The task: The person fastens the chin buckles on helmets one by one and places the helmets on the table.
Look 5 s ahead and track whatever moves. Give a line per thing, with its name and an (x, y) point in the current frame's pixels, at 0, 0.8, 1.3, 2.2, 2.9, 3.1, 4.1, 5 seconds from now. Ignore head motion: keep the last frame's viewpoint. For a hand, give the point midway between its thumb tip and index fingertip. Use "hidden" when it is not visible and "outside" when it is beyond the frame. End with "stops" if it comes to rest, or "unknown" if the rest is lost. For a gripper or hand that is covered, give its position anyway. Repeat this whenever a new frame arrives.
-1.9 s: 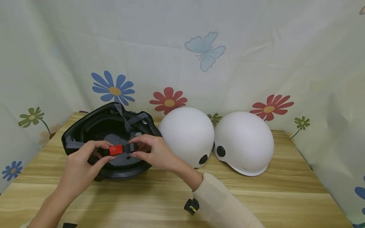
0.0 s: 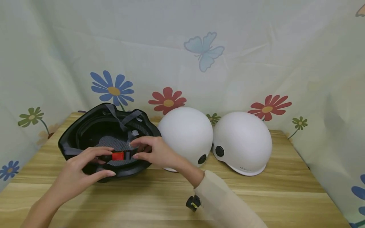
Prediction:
black helmet: (109, 141) (112, 144) (111, 143) (111, 142) (101, 137) (99, 135) (119, 133) (106, 131)
left hand: (112, 163) (89, 157) (114, 169) (120, 172) (108, 162) (100, 156) (92, 144) (71, 139)
right hand: (131, 150) (153, 150) (151, 153) (152, 154) (153, 152) (153, 152) (151, 155) (147, 154)

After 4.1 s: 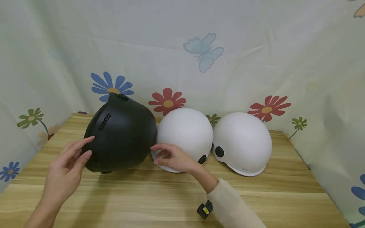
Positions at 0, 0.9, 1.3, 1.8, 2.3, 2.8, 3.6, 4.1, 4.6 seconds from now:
black helmet: (119, 134) (105, 131) (100, 131) (105, 132) (108, 134) (111, 134) (111, 137) (112, 139) (114, 136)
left hand: (92, 144) (71, 139) (64, 138) (70, 141) (74, 143) (78, 147) (79, 153) (82, 156) (84, 148)
right hand: (151, 156) (147, 155) (143, 152) (144, 150) (144, 151) (144, 150) (141, 152) stops

